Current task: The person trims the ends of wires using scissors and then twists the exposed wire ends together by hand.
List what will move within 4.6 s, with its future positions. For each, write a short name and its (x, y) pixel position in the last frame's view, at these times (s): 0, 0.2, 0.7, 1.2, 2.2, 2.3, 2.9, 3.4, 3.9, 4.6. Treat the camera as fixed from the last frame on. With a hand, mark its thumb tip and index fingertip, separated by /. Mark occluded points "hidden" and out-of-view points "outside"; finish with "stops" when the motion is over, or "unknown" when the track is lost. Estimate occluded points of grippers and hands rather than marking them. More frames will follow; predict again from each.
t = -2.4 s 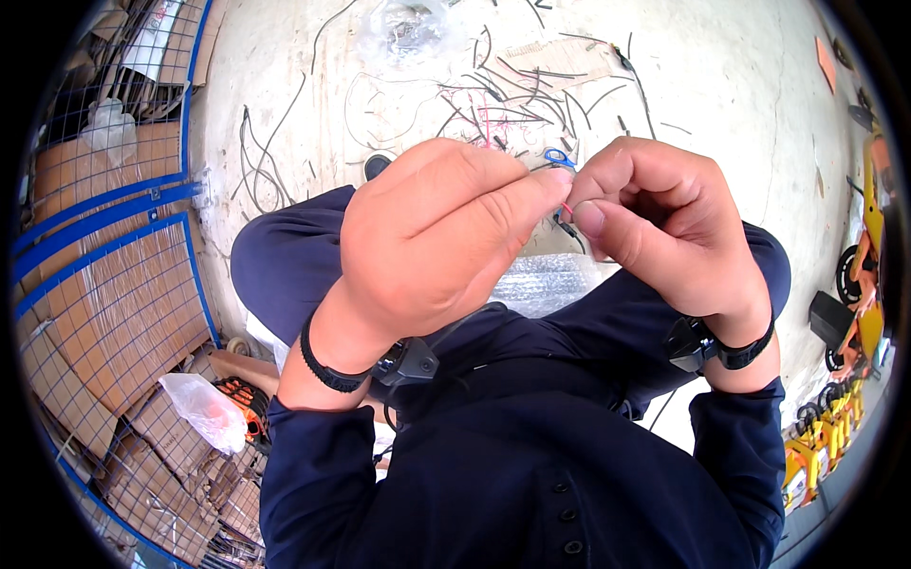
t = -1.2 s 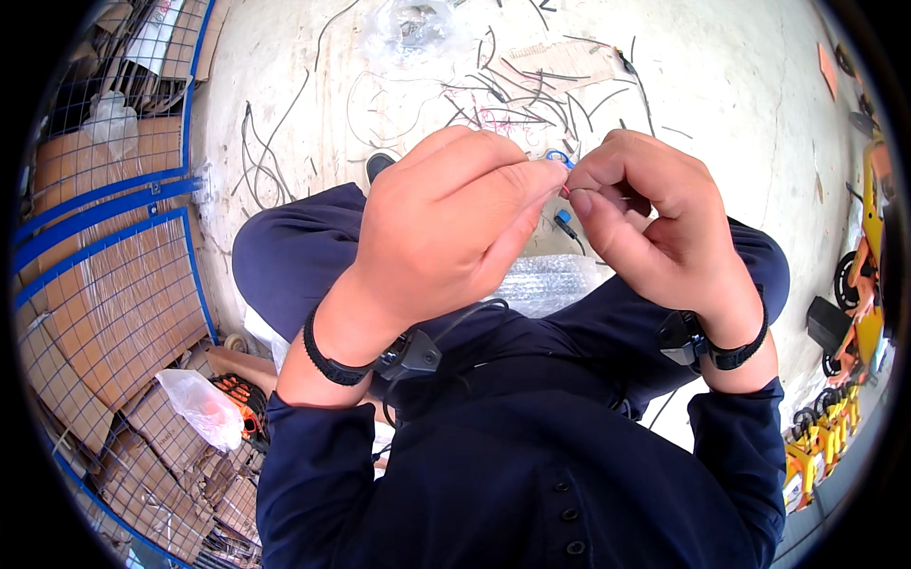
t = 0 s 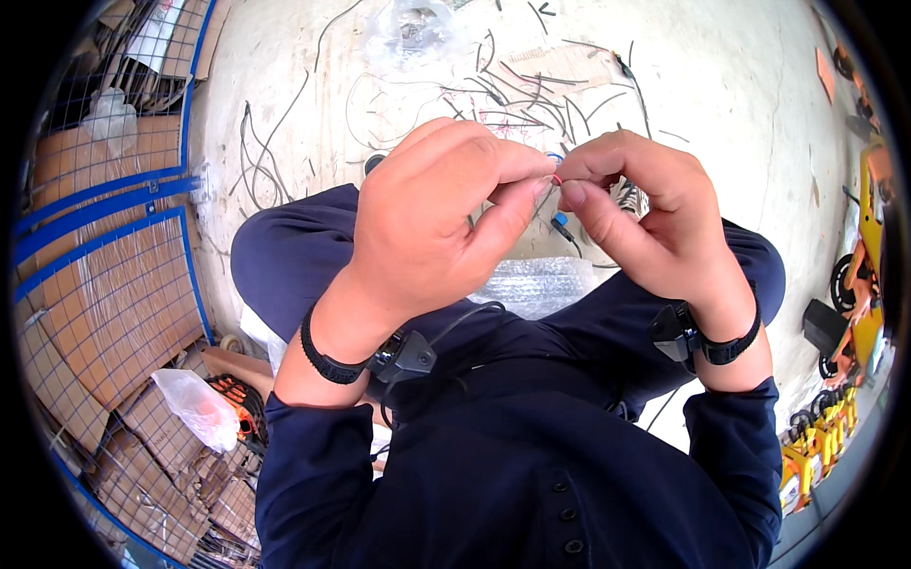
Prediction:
thin red wire: (557, 181) (556, 182) (556, 185) (541, 181) (550, 184) (550, 183) (540, 169) (548, 135) (551, 146) (538, 165)
left hand: (527, 179)/(539, 166) (527, 181)/(541, 171) (522, 185)/(543, 171) (511, 184)/(529, 168) (517, 181)/(534, 171) (517, 181)/(534, 171) (513, 174)/(527, 154) (528, 169)/(528, 136) (525, 182)/(541, 164) (530, 200)/(538, 189)
right hand: (580, 194)/(570, 179) (579, 200)/(572, 184) (576, 207)/(574, 196) (554, 201)/(542, 185) (569, 188)/(566, 184) (567, 190)/(565, 187) (555, 192)/(542, 187) (582, 170)/(570, 164) (575, 183)/(570, 178) (576, 199)/(564, 202)

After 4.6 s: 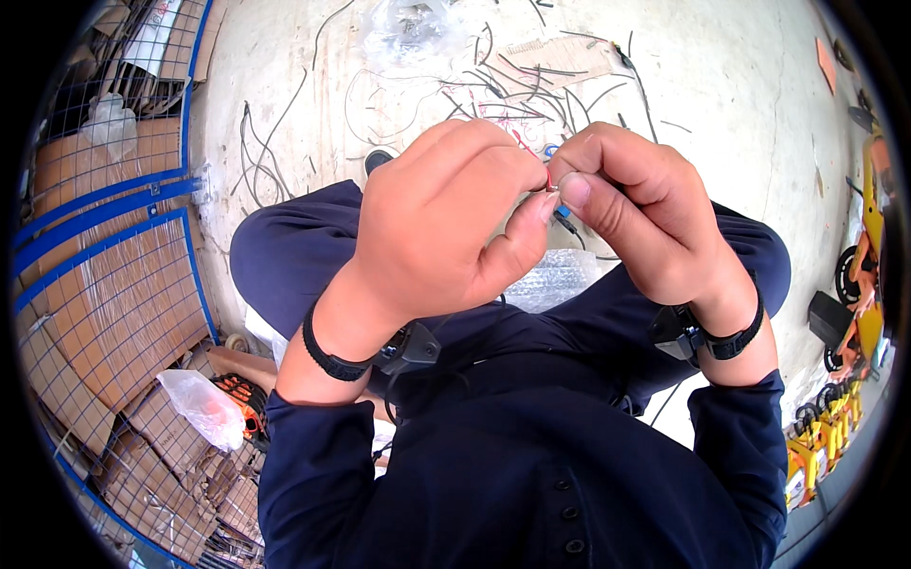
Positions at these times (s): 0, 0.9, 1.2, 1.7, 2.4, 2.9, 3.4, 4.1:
thin red wire: (532, 154) (542, 172) (553, 145) (551, 138) (531, 142) (547, 138) (547, 130) (539, 126)
left hand: (525, 189)/(533, 178) (521, 183)/(524, 180) (501, 186)/(496, 167) (522, 178)/(543, 149) (502, 179)/(523, 162) (526, 172)/(543, 149) (510, 161)/(525, 146) (478, 145)/(484, 132)
right hand: (573, 188)/(561, 191) (569, 191)/(551, 196) (594, 176)/(577, 194) (577, 175)/(572, 176) (567, 182)/(559, 189) (575, 171)/(574, 191) (560, 175)/(562, 179) (566, 160)/(564, 153)

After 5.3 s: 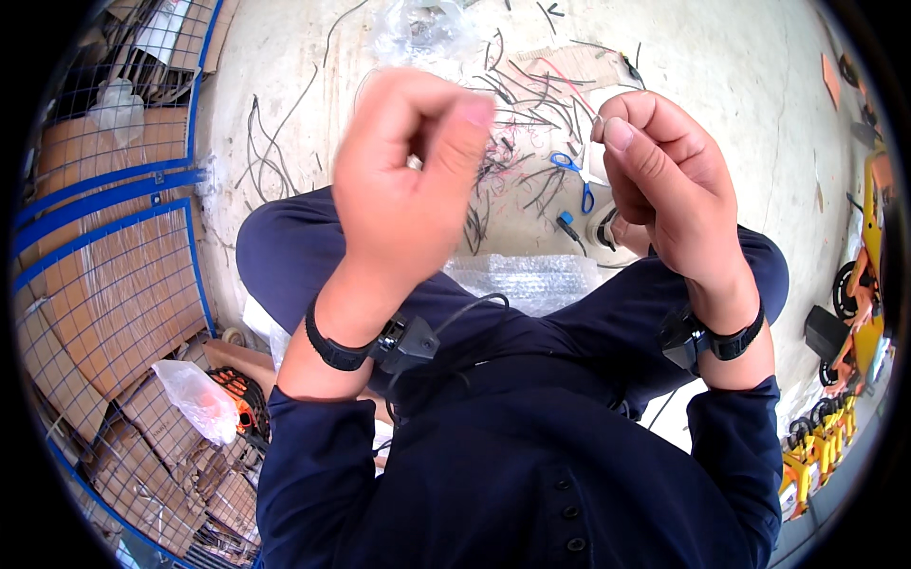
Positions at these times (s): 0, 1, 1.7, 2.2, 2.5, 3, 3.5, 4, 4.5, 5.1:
blue-handled scissors: (581, 171) (581, 171) (582, 176) (578, 171) (612, 138) (598, 173) (558, 198) (561, 196) (568, 186) (571, 197)
thin red wire: (582, 102) (527, 137) (464, 107) (467, 118) (487, 113) (545, 118) (568, 146) (570, 146) (547, 129) (562, 136)
left hand: (490, 113)/(490, 111) (514, 118)/(542, 137) (468, 138)/(468, 151) (471, 146)/(471, 160) (474, 134)/(485, 138) (510, 149)/(540, 137) (518, 175)/(565, 157) (520, 175)/(561, 156) (507, 163)/(547, 148) (516, 169)/(560, 150)
right hand: (619, 140)/(597, 140) (561, 187)/(565, 172) (586, 190)/(594, 182) (586, 184)/(586, 176) (609, 144)/(617, 148) (628, 145)/(626, 172) (568, 193)/(594, 208) (568, 185)/(606, 209) (586, 173)/(601, 186) (584, 192)/(605, 204)

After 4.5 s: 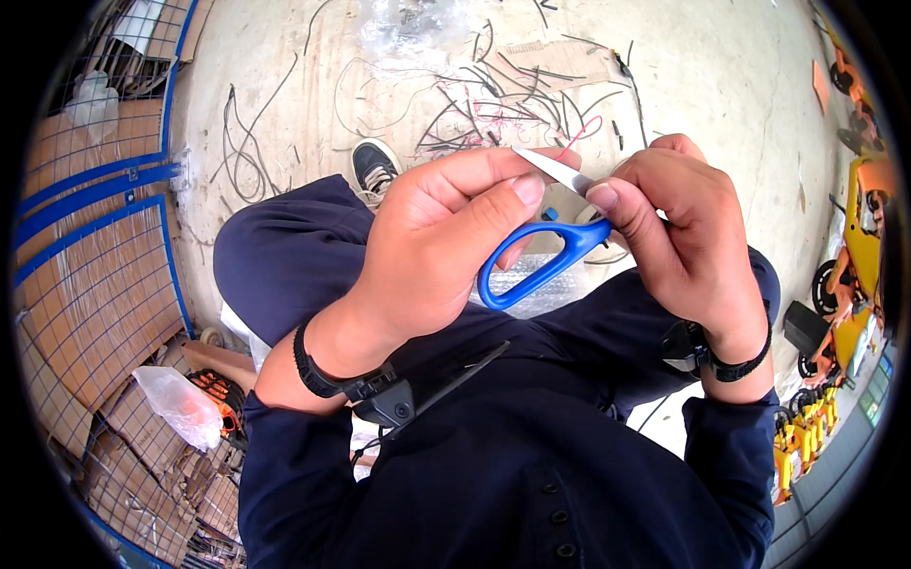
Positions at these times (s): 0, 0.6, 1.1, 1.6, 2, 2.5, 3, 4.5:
blue-handled scissors: (595, 208) (601, 221) (602, 216) (680, 150) (690, 184) (681, 152) (597, 239) (605, 227)
thin red wire: (572, 142) (590, 152) (587, 152) (593, 156) (592, 196) (596, 168) (600, 177) (587, 157)
left hand: (530, 177)/(567, 161) (543, 187)/(582, 165) (543, 188)/(578, 171) (540, 201)/(580, 179) (553, 208)/(574, 191) (555, 204)/(576, 187) (546, 210)/(575, 181) (537, 187)/(561, 164)
right hand: (606, 190)/(618, 202) (605, 211)/(623, 223) (609, 201)/(624, 213) (688, 118)/(612, 127) (609, 191)/(610, 173) (649, 203)/(650, 132) (595, 224)/(610, 228) (606, 211)/(615, 215)

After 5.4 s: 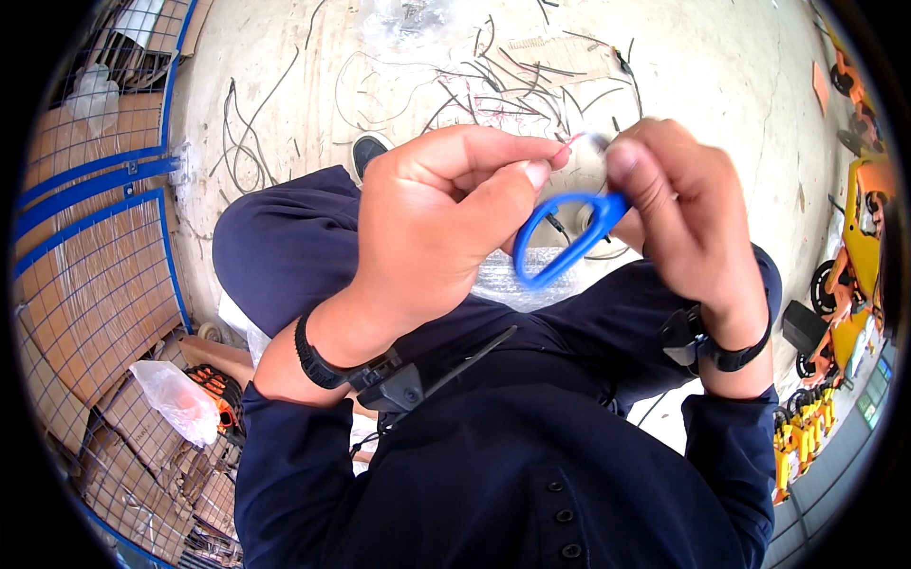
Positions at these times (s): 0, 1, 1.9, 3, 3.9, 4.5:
blue-handled scissors: (612, 188) (588, 214) (671, 137) (686, 168) (702, 241) (687, 258)
thin red wire: (569, 141) (587, 145) (584, 138) (601, 156) (605, 170) (591, 175)
left hand: (529, 168)/(548, 155) (541, 185)/(563, 169) (535, 168)/(555, 153) (557, 193)/(566, 171) (550, 179)/(577, 183) (538, 175)/(556, 166)
right hand: (612, 155)/(620, 180) (593, 199)/(601, 204) (672, 121)/(629, 112) (628, 153)/(611, 148) (615, 171)/(626, 160) (601, 192)/(615, 173)

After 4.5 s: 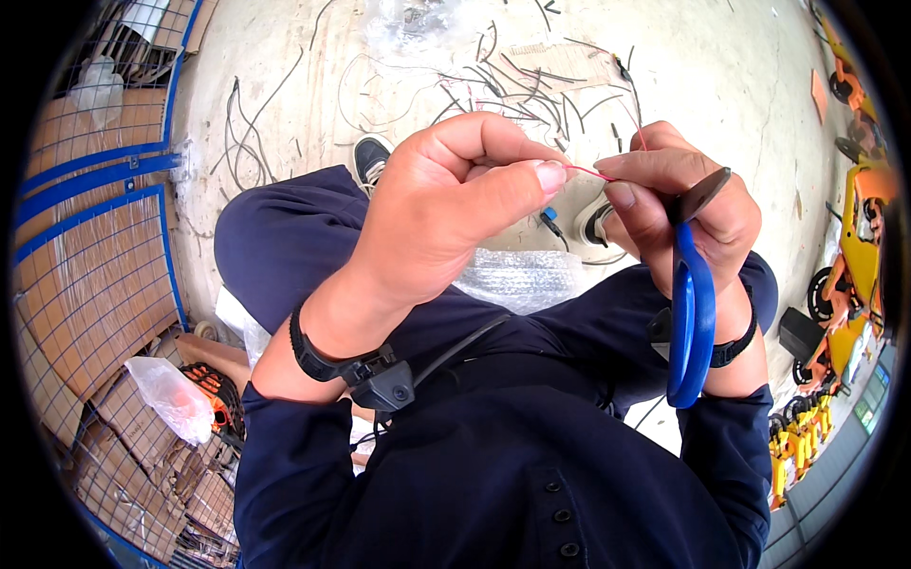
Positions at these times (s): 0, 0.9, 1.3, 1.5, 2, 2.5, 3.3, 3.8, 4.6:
blue-handled scissors: (686, 239) (562, 164) stops
thin red wire: (592, 172) (533, 147) (536, 137) (572, 125) (569, 130) (548, 107) (569, 124) (575, 125) (577, 133)
left hand: (541, 170)/(558, 163) (488, 160)/(481, 153) (501, 147)/(499, 137) (532, 139)/(535, 132) (551, 150)/(560, 141) (545, 141)/(565, 124) (546, 151)/(567, 129) (543, 151)/(566, 129) (556, 147)/(564, 131)
right hand: (601, 189)/(616, 170) (558, 181)/(564, 173) (560, 155)/(566, 144) (588, 71)/(600, 74) (589, 160)/(595, 152) (576, 146)/(583, 136) (588, 147)/(598, 152) (589, 141)/(600, 147) (590, 148)/(593, 133)

